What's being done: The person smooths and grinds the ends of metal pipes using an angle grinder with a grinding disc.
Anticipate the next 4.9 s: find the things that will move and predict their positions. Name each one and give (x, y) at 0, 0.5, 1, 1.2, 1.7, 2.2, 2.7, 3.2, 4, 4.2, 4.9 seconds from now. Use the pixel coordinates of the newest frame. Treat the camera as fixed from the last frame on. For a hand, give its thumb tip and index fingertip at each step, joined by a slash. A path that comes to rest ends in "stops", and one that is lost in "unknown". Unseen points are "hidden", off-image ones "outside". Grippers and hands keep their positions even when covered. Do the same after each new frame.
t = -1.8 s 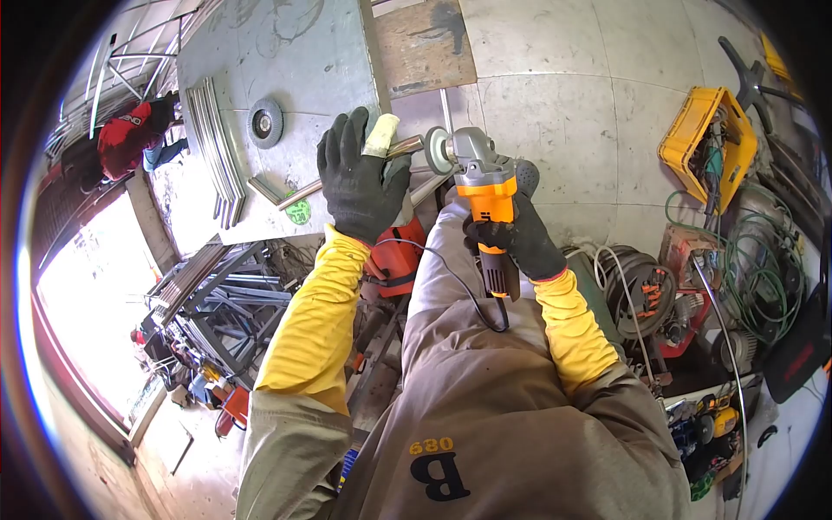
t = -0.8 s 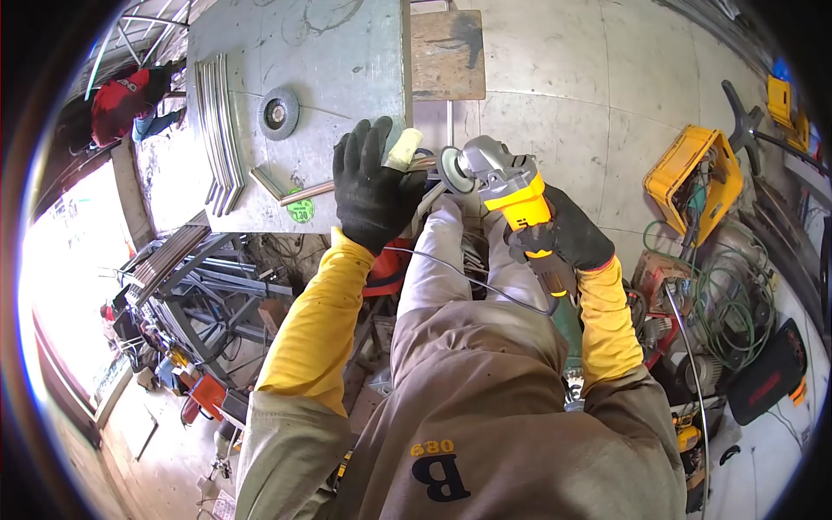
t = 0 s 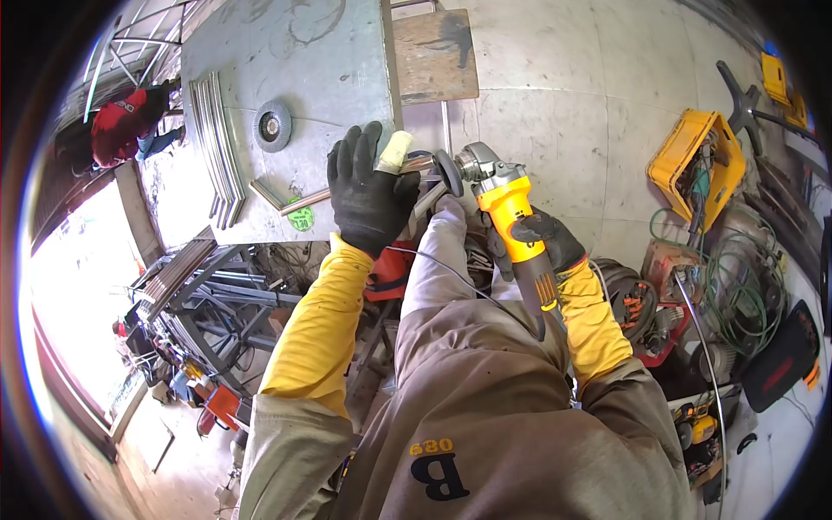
yellow angle grinder: (508, 212) (505, 224) (490, 229) (488, 233) (486, 234) (484, 222) (520, 205) (510, 208) (514, 183) (519, 183) (515, 221)
right hand: (515, 223)/(492, 219) (519, 238)/(478, 229) (506, 242)/(465, 243) (505, 249)/(465, 253) (504, 242)/(459, 249) (503, 236)/(457, 235) (534, 219)/(496, 217) (528, 217)/(491, 227) (532, 197)/(500, 201) (525, 203)/(505, 197) (506, 258)/(501, 216)

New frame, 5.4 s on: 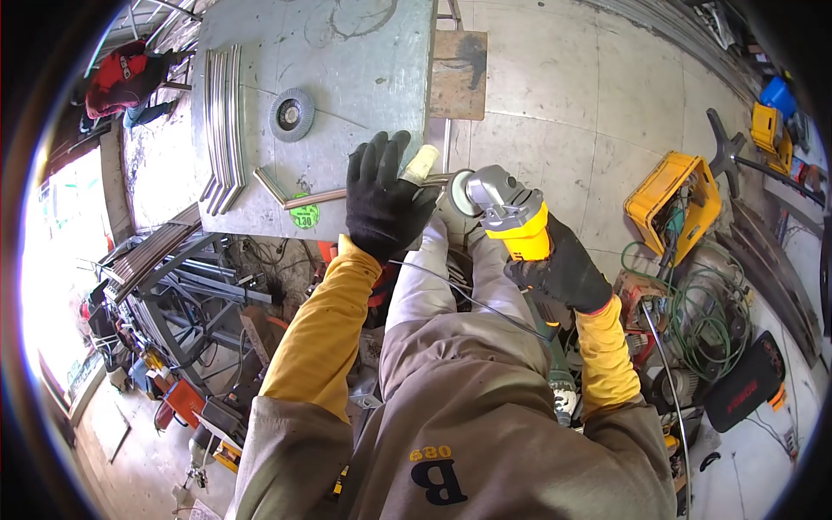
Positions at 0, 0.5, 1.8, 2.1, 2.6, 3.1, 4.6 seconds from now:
yellow angle grinder: (523, 233) (525, 218) (518, 236) (520, 254) (606, 271) (591, 270) (597, 293)
bent steel pipe: (342, 194) (341, 194) (342, 194) (343, 192) (323, 204) (249, 362) (296, 386)
left hand: (432, 188)/(429, 152) (430, 194)/(426, 153) (428, 190)/(428, 149) (428, 189)/(425, 152) (408, 205)/(399, 198) (263, 372)/(235, 357) (304, 410)/(285, 385)
right hand: (510, 266)/(509, 220) (529, 239)/(511, 220) (522, 250)/(502, 247) (530, 272)/(505, 256) (614, 265)/(590, 239) (608, 260)/(585, 253) (613, 280)/(588, 280)

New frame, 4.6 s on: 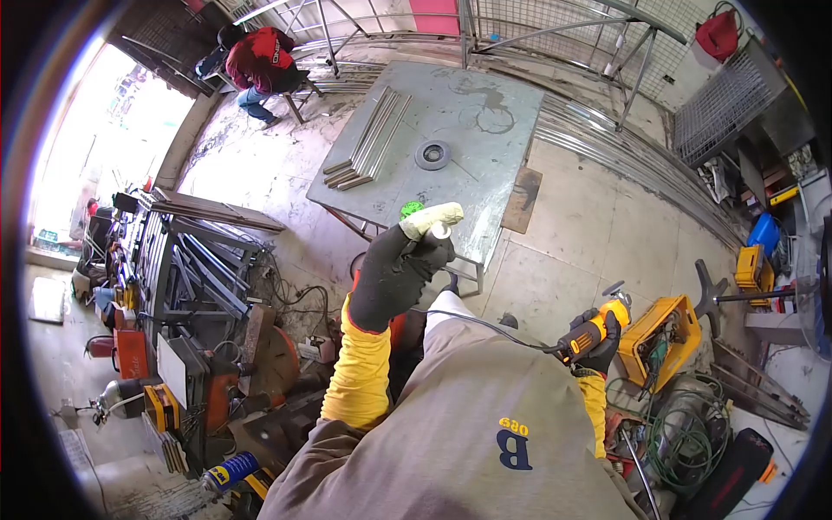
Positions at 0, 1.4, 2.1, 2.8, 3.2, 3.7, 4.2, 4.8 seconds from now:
yellow angle grinder: (601, 324) (606, 323) (609, 332) (611, 335) (610, 334) (612, 341) (614, 337) (617, 334)
bent steel pipe: (439, 230) (441, 217) (442, 221) (461, 221) (440, 222) (439, 212) (443, 218) (449, 219)
left hand: (440, 243)/(449, 211) (510, 233)/(509, 223) (500, 237)/(498, 212) (460, 192)/(440, 180) (398, 198)/(374, 194) (381, 206)/(372, 202) (380, 240)/(375, 229) (409, 249)/(396, 224)
right hand: (613, 312)/(594, 314) (618, 313)/(600, 313) (620, 323)/(602, 324) (622, 325)/(606, 326) (624, 321)/(606, 322) (626, 330)/(609, 329) (625, 327)/(609, 327) (628, 323)/(612, 324)

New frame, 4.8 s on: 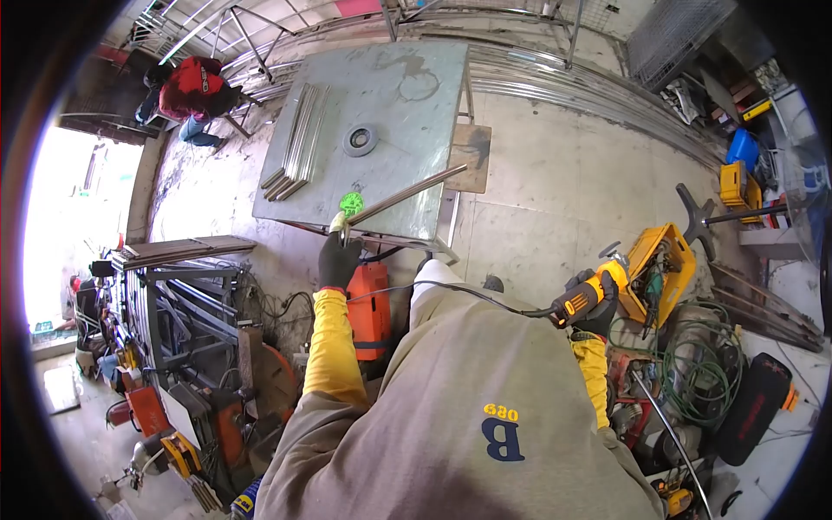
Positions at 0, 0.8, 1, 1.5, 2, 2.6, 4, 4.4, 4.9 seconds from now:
yellow angle grinder: (598, 285) (580, 237) (537, 238) (490, 253) (498, 246) (512, 230) (515, 190) (424, 135) (298, 201)
bent steel pipe: (393, 200) (405, 223) (399, 239) (397, 250) (382, 232) (282, 203) (383, 184) (328, 179) (328, 179)
left hand: (358, 242)/(341, 220) (373, 261)/(381, 258) (361, 275)/(370, 267) (351, 282)/(352, 267) (345, 265)/(348, 260) (309, 178)/(332, 170) (403, 178)/(427, 211) (419, 223)/(401, 174) (310, 224)/(318, 207)
right hand: (608, 271)/(590, 275) (561, 250)/(570, 233) (518, 261)/(531, 237) (473, 275)/(490, 247) (482, 268)/(496, 245) (491, 254)/(504, 233) (491, 200)/(506, 193) (399, 151)/(409, 139) (402, 200)/(397, 198)

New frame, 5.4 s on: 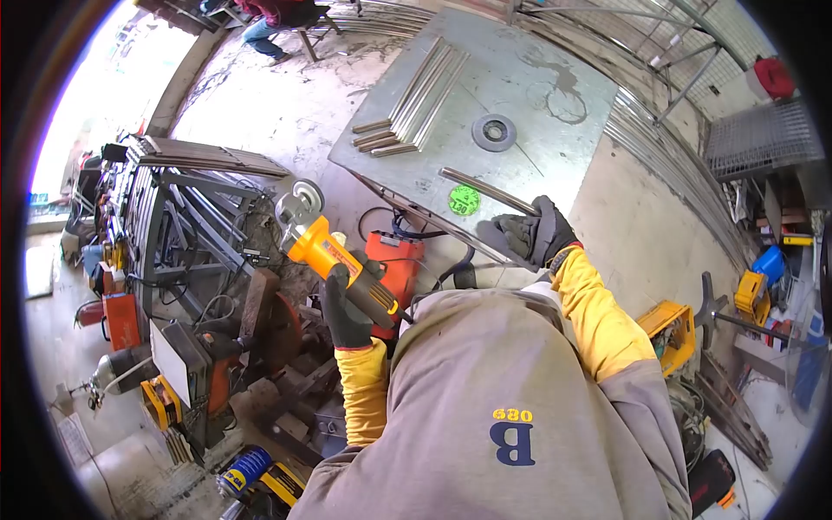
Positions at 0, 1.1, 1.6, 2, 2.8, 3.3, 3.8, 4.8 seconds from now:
yellow angle grinder: (322, 251) (333, 235) (357, 273) (397, 256) (409, 246) stops
bent steel pipe: (501, 196) (513, 208) (518, 248) (501, 249) (497, 249) (499, 251) (501, 253) (503, 245)
left hand: (335, 270)/(352, 252) (355, 261)/(354, 240) (375, 294)/(369, 275) (409, 276)/(402, 259) (418, 266)/(411, 247) (420, 265)/(414, 245) (422, 265)/(417, 248) (422, 267)/(416, 253)
right hand: (534, 197)/(502, 216) (564, 231)/(579, 210) (557, 293)/(556, 282) (538, 297)/(541, 285) (530, 305)/(535, 284) (532, 306)/(536, 283) (531, 307)/(534, 285) (539, 292)/(542, 279)

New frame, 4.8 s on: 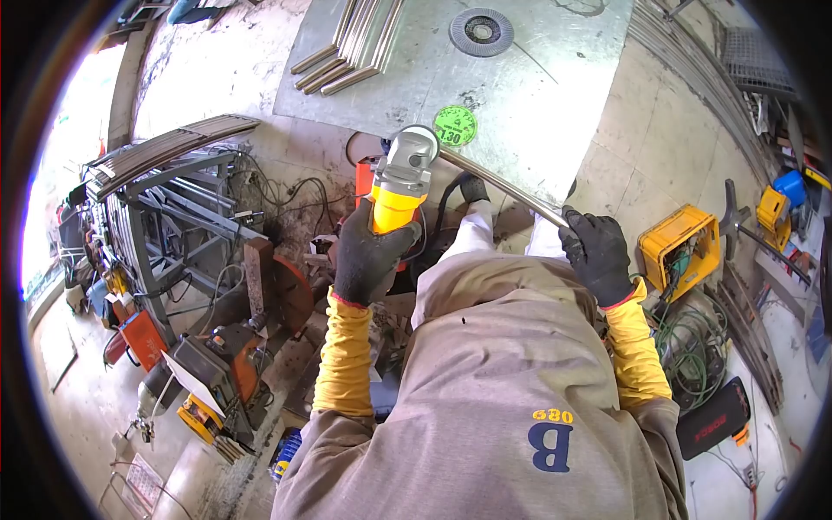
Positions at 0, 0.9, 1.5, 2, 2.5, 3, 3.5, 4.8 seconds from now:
yellow angle grinder: (397, 203) (399, 208) (402, 207) (402, 214) (403, 207) (403, 215) (408, 203) (413, 229)
left hand: (414, 228)/(404, 207) (417, 231)/(411, 211) (417, 231)/(410, 213) (418, 237)/(410, 218) (419, 231)/(414, 212) (422, 239)/(409, 218) (424, 228)/(417, 206) (432, 247)/(419, 228)
right hand: (564, 233)/(567, 215) (568, 227)/(566, 216) (565, 226)/(569, 210) (568, 221)/(566, 219) (567, 224)/(569, 214) (567, 223)/(564, 220) (569, 223)/(566, 217) (576, 221)/(574, 214)

